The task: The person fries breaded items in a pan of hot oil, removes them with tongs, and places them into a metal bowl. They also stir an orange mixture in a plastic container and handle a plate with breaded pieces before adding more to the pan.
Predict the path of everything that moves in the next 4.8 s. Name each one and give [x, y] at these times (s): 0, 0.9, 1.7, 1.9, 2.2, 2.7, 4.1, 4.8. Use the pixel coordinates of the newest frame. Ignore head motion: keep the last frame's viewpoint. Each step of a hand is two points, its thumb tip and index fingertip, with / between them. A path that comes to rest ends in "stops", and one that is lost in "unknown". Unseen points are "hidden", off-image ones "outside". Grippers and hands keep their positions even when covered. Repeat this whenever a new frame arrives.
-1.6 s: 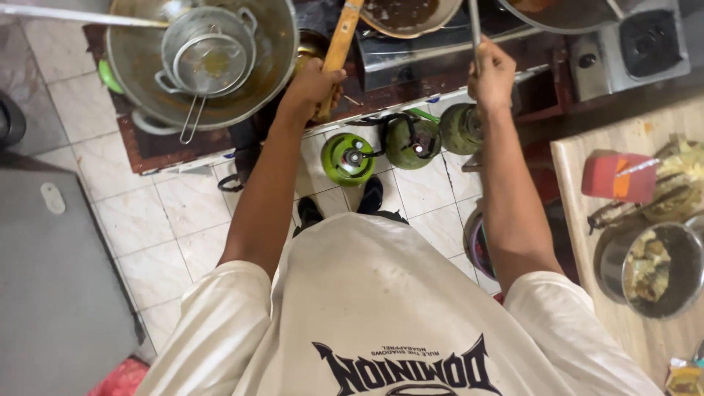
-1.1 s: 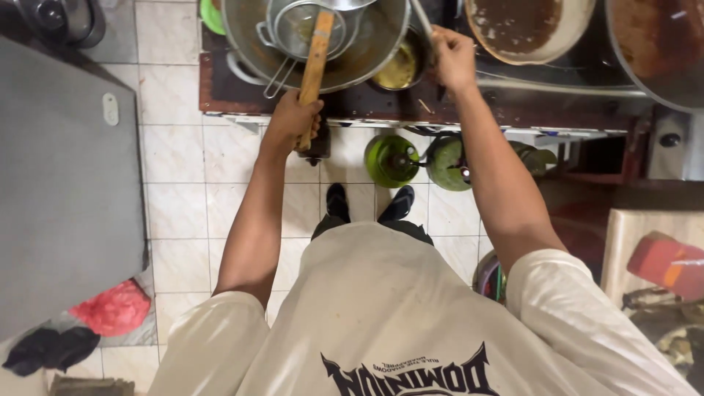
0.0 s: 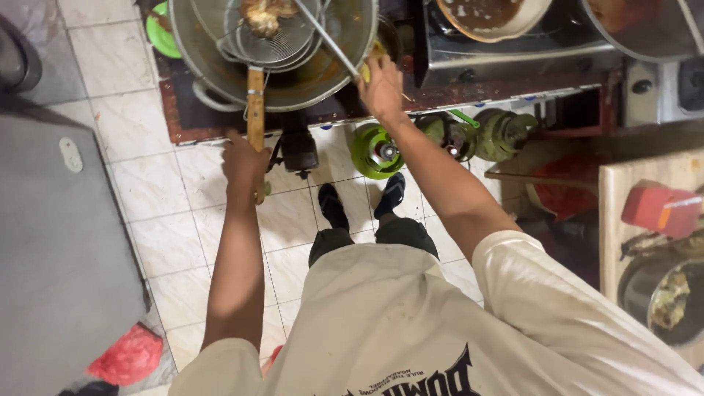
wire strainer with wooden handle: [257, 68] [442, 144] hidden hidden hidden hidden hidden hidden
long-handled metal ladle: [328, 40] [470, 136] hidden hidden hidden hidden hidden hidden
metal tongs: [655, 241] [655, 241] [655, 241] [655, 241] outside outside outside outside
oval gold plate: outside outside outside outside outside outside [674, 216] outside
breaded whole fish: outside outside outside outside outside outside [675, 206] outside
left hand: [270, 147]/[239, 131] [614, 191]/[619, 185] [654, 249]/[653, 240] [671, 253]/[684, 229] [660, 248]/[673, 226] outside [639, 218]/[641, 206] [702, 204]/[701, 196]
right hand: [359, 78]/[366, 58] [648, 222]/[642, 214] outside outside outside outside outside [664, 313]/[683, 315]

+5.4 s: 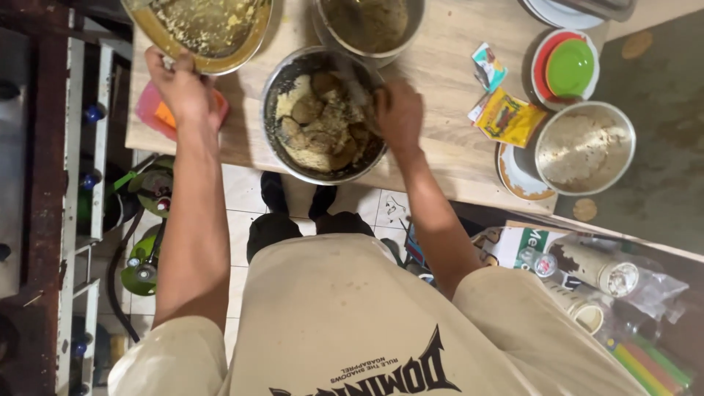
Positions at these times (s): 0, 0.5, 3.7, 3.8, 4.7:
metal tongs: [354, 82] [430, 108] hidden hidden [246, 338]
oval gold plate: [204, 22] [288, 39] outside outside outside
breaded whole fish: [207, 13] [285, 25] outside outside outside
left hand: [187, 53]/[176, 44] [261, 83]/[251, 72] outside outside outside
right hand: [384, 92]/[386, 90] [433, 128]/[436, 130] outside unknown

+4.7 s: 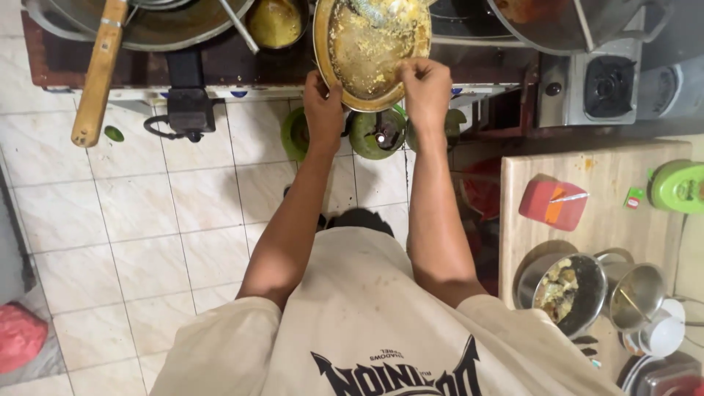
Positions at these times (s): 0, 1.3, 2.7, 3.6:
oval gold plate: [371, 46] [359, 71] [357, 79] [370, 71]
breaded whole fish: [380, 11] [367, 25] [359, 40] [371, 37]
left hand: [339, 82]/[332, 71] [327, 115]/[323, 108] [326, 119]/[321, 113] [332, 113]/[326, 100]
right hand: [404, 63]/[397, 69] [389, 47]/[418, 43] [385, 42]/[391, 52] [406, 41]/[410, 28]

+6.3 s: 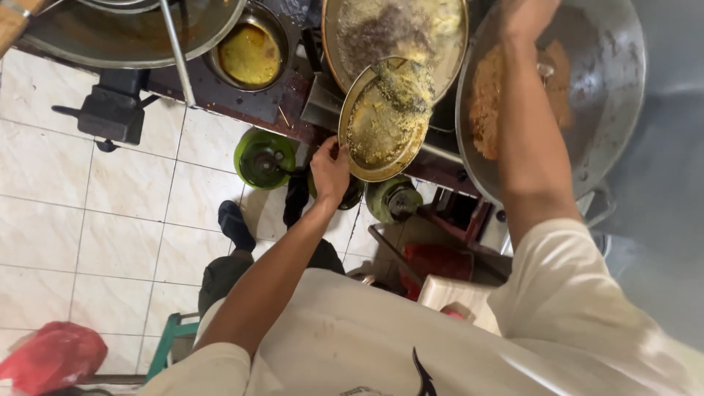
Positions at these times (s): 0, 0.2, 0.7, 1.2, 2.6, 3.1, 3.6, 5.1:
oval gold plate: [385, 119] [387, 120] [368, 130] [330, 138] [343, 165] [346, 164] [327, 150] [323, 149]
breaded whole fish: [403, 86] [406, 88] [393, 101] [364, 96] [368, 142] [368, 152] [346, 140] [350, 129]
left hand: [346, 145]/[343, 138] [346, 147]/[346, 140] [325, 150]/[327, 146] [278, 164]/[283, 163] [292, 178]/[296, 174] [294, 178]/[299, 174] [275, 167]/[281, 163] [278, 163]/[284, 158]
right hand: outside [513, 71]/[505, 79] [385, 155]/[382, 149] [380, 127]/[401, 127] [394, 158]/[394, 159] [406, 162]/[415, 162] [374, 162]/[374, 156] [365, 150]/[362, 148]

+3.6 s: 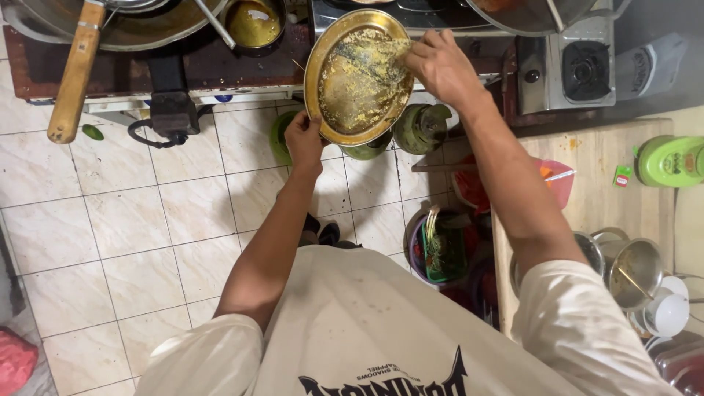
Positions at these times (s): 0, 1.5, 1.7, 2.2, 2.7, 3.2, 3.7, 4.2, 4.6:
oval gold plate: [359, 77] [355, 81] [356, 73] [345, 61] [332, 73] [335, 80] [351, 68] stops
breaded whole fish: [374, 57] [370, 52] [377, 44] outside outside outside outside stops
left hand: [318, 114]/[321, 110] [319, 110]/[321, 105] [316, 105]/[317, 99] [306, 92]/[308, 91] [296, 101]/[295, 96] [299, 104]/[296, 100] [317, 98]/[318, 96] [326, 105]/[328, 102] [326, 104]/[328, 102]
right hand: [408, 63]/[406, 58] [392, 63]/[387, 64] [402, 35]/[398, 34] unknown

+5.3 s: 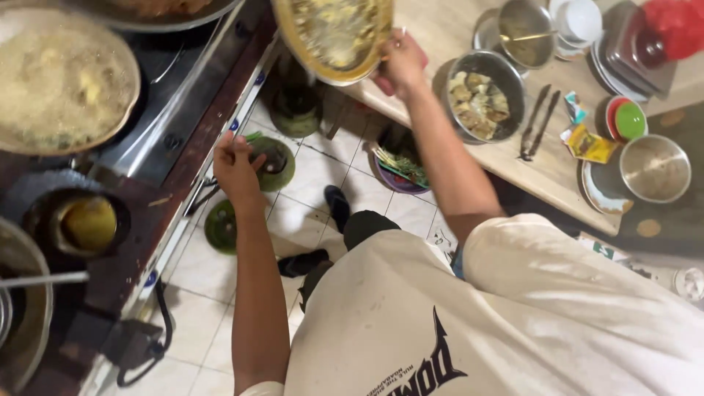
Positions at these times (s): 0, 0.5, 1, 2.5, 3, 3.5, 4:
metal tongs: [539, 121] [539, 121] [539, 121] outside [87, 102] [88, 115] [71, 99]
oval gold plate: [333, 27] outside [401, 20] outside stops
left hand: [238, 138]/[230, 133] [319, 103]/[311, 97] [370, 65]/[364, 59] [282, 116]/[278, 110] [143, 257]/[138, 256] [134, 267]/[131, 268] [134, 262]/[131, 262]
right hand: [380, 41]/[376, 32] [448, 22]/[447, 18] [424, 45]/[424, 46] [330, 11]/outside [126, 103]/[148, 103] [122, 116]/[137, 109] [116, 111]/[124, 97]

